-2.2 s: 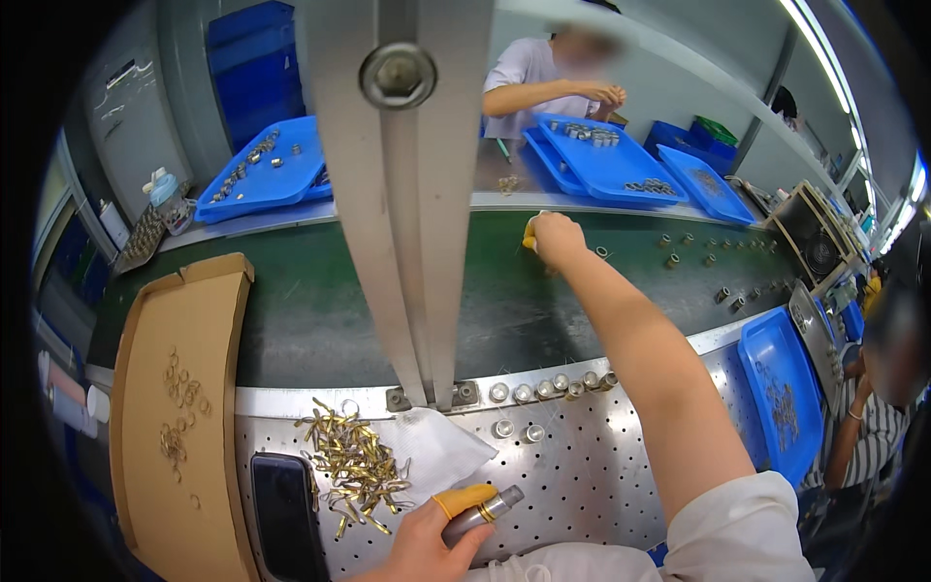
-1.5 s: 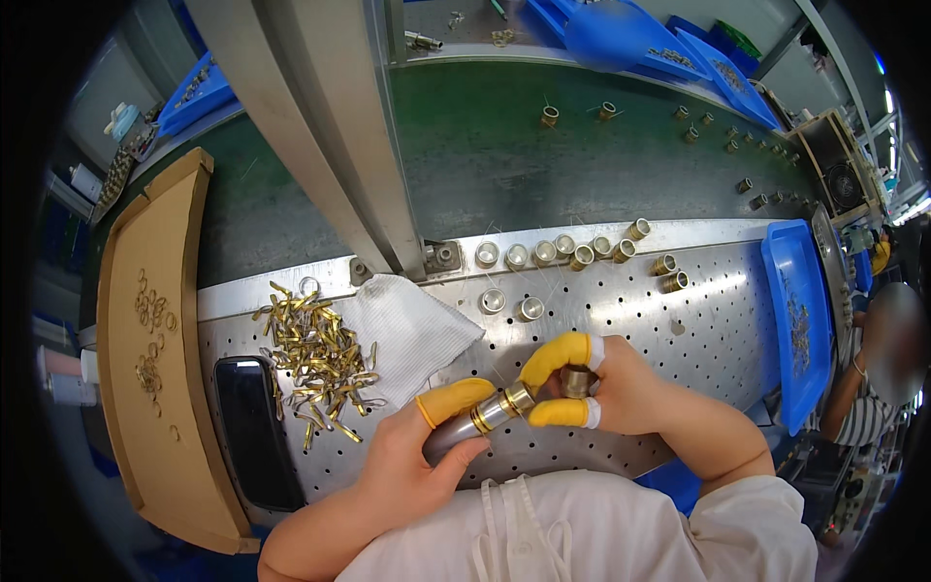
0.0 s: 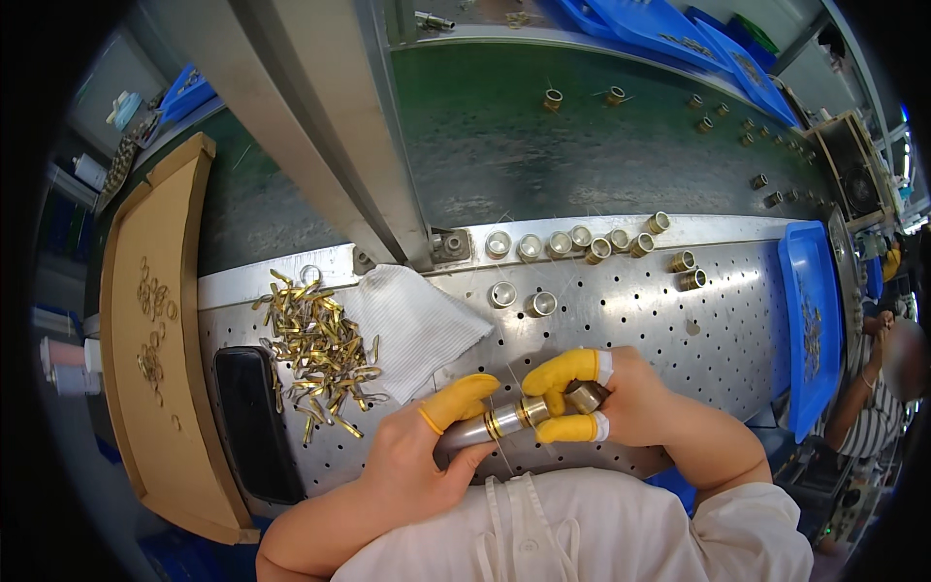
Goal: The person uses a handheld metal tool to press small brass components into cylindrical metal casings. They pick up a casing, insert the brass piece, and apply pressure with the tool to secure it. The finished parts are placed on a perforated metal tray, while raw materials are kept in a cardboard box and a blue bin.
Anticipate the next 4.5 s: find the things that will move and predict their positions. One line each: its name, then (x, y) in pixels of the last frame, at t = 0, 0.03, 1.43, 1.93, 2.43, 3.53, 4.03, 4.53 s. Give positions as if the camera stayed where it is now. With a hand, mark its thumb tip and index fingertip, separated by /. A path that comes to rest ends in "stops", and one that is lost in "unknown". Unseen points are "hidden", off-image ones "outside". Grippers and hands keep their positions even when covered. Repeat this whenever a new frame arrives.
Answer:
cylindrical metal tool: (483, 428) (483, 429) (483, 423) (501, 436) (491, 429) (471, 429) (486, 425) (486, 428)
cylindrical metal casing: (534, 409) (534, 410) (534, 407) (538, 427) (638, 298) hidden hidden hidden
cylindrical metal casing: (583, 396) (582, 397) (576, 397) (570, 420) (651, 337) (606, 391) (595, 383) (590, 406)
cylindrical metal casing: (553, 99) (553, 99) (553, 99) (553, 99) (553, 99) (537, 404) (542, 404) (541, 413)
left hand: (490, 446)/(480, 388) (491, 446)/(481, 390) (479, 435)/(472, 396) (475, 451)/(494, 427) (485, 446)/(487, 393) (483, 447)/(462, 373) (487, 442)/(479, 386) (486, 445)/(480, 397)
right hand: (542, 441)/(530, 384) (543, 440)/(531, 387) (541, 430)/(528, 381) (535, 451)/(527, 415) (647, 290)/(603, 277) (555, 413)/(551, 390) (551, 401)/(553, 385) (547, 432)/(538, 395)

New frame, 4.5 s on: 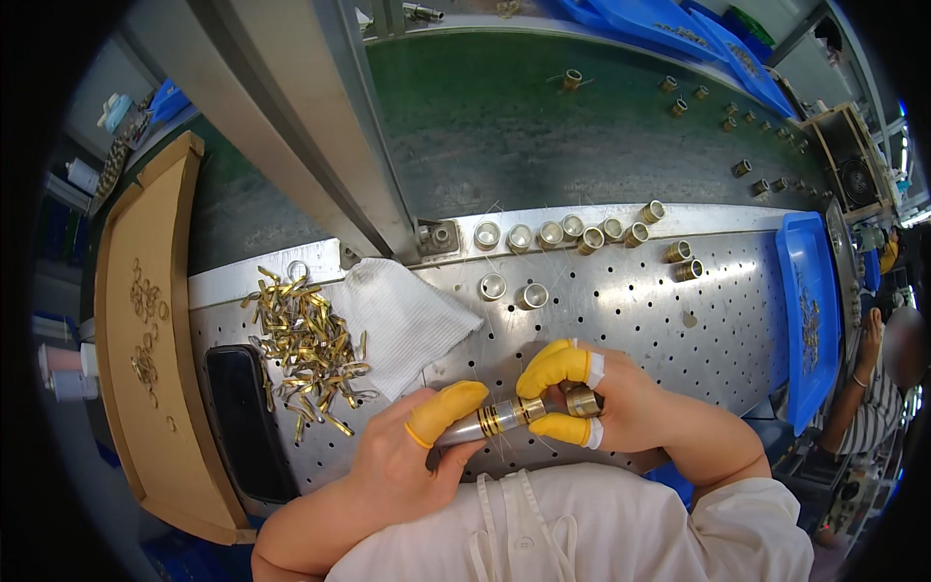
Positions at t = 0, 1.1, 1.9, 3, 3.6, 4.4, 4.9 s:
cylindrical metal tool: (477, 425) (250, 441) (160, 435) (459, 401) (491, 417) stops
cylindrical metal casing: (572, 80) (572, 80) (572, 80) (522, 413) (546, 409) (560, 408) (561, 404)
left hand: (477, 442)/(469, 394) (272, 450)/(217, 408) (168, 452)/(147, 417) (463, 422)/(460, 374) (482, 434)/(492, 401) (467, 450)/(517, 426) (467, 450)/(517, 422)
right hand: (539, 429)/(530, 390) (716, 461)/(709, 449) (742, 464)/(741, 448) (540, 386)/(530, 364) (537, 402)/(537, 394) (538, 403)/(548, 410) (541, 403)/(548, 409)

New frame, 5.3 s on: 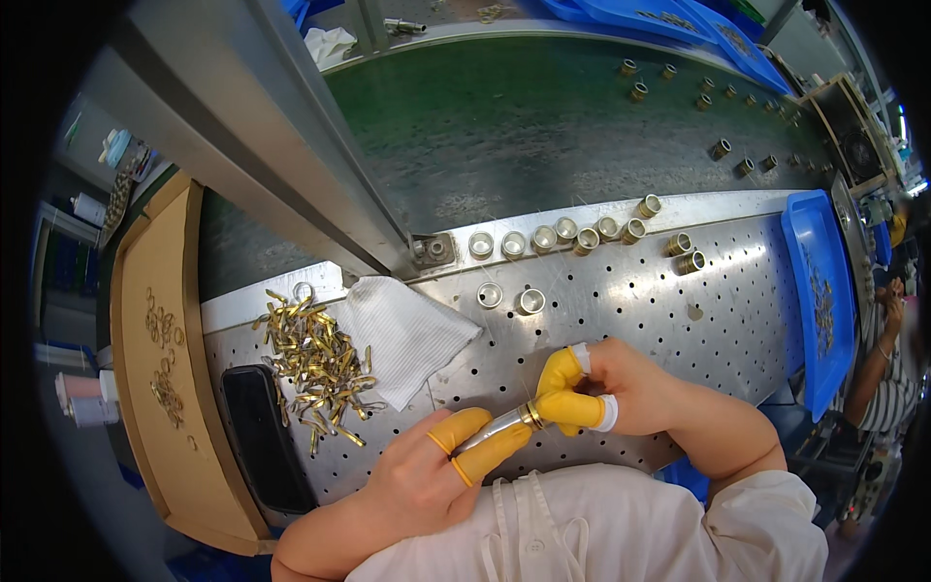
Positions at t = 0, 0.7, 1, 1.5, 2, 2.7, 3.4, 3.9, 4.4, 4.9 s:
cylindrical metal tool: (492, 431) (495, 449) (485, 446) (484, 450) (483, 449) (482, 448) (490, 448) (470, 431) stops
cylindrical metal casing: (540, 413) (545, 429) (528, 439) (531, 444) (530, 444) (528, 437) (533, 438) (643, 204) hidden hidden
cylindrical metal casing: (639, 92) (639, 92) (639, 92) (639, 92) (639, 92) (639, 92) (639, 92) (639, 92) (596, 104) (526, 411)
left hand: (486, 453)/(507, 430) (502, 464)/(494, 420) (506, 457)/(504, 436) (514, 459)/(510, 440) (514, 458)/(512, 442) (510, 460)/(509, 432) (502, 464)/(483, 428) (496, 453)/(452, 416) (483, 441)/(453, 404) (492, 450)/(464, 410)
right hand: (542, 415)/(547, 410) (550, 447)/(529, 415) (543, 446)/(528, 416) (545, 451)/(527, 426) (543, 449)/(526, 427) (547, 442)/(526, 421) (542, 455)/(522, 422) (641, 208)/(619, 192) (601, 107)/(605, 104) (549, 428)/(546, 403)

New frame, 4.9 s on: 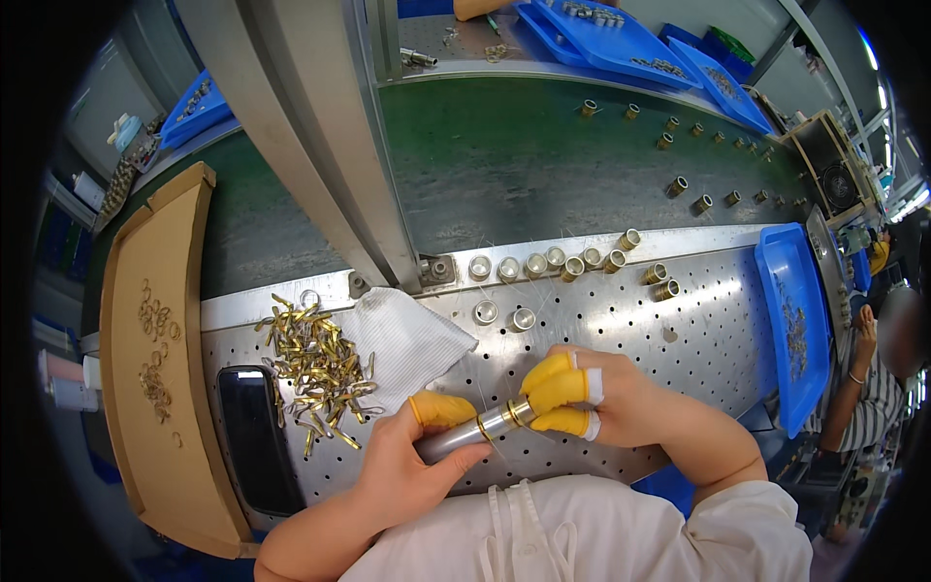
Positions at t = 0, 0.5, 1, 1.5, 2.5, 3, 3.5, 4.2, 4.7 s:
cylindrical metal tool: (465, 434) (476, 436) (465, 428) (466, 434) (466, 431) (479, 439) stops
cylindrical metal casing: hidden (573, 392) (616, 353) hidden hidden (579, 394) (574, 408) (569, 420) (570, 411)
cylindrical metal casing: (519, 412) (527, 412) (560, 356) (554, 306) stops
cylindrical metal casing: (588, 108) (588, 108) (588, 108) (588, 108) (523, 407) (533, 414) (525, 426) (524, 437) (521, 428)
left hand: (485, 452)/(460, 415) (493, 454)/(468, 420) (481, 443)/(454, 411) (479, 450)/(451, 417) (485, 444)/(464, 407) (492, 451)/(473, 421) (500, 456)/(485, 410) (510, 461)/(500, 450) (508, 454)/(500, 441)
right hand: (540, 428)/(538, 405) (533, 409)/(534, 409) (572, 375)/(572, 344) (576, 285)/(568, 262) (539, 418)/(539, 390) (538, 415)/(539, 411) (532, 437)/(539, 418) (530, 454)/(540, 428) (528, 442)/(536, 421)

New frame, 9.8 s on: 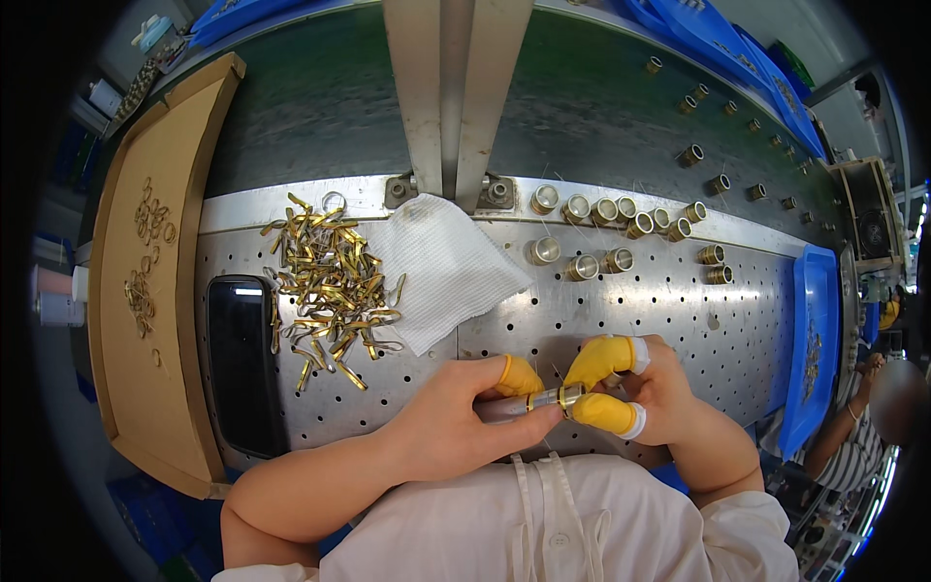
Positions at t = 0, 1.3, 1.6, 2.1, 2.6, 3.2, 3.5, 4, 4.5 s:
cylindrical metal casing: (612, 380) (613, 379) (613, 379) (613, 380) (619, 373) hidden hidden hidden (627, 363)
cylindrical metal casing: (572, 394) (572, 394) (572, 394) (573, 394) (576, 388) (573, 406) (571, 410) (570, 415) (566, 389)
left hand: (546, 420)/(536, 406) (548, 418)/(539, 404) (546, 418)/(538, 404) (544, 417)/(533, 406) (527, 414)/(532, 396) (534, 430)/(527, 398) (534, 426)/(531, 407) (548, 428)/(532, 414) (523, 418)/(520, 378)

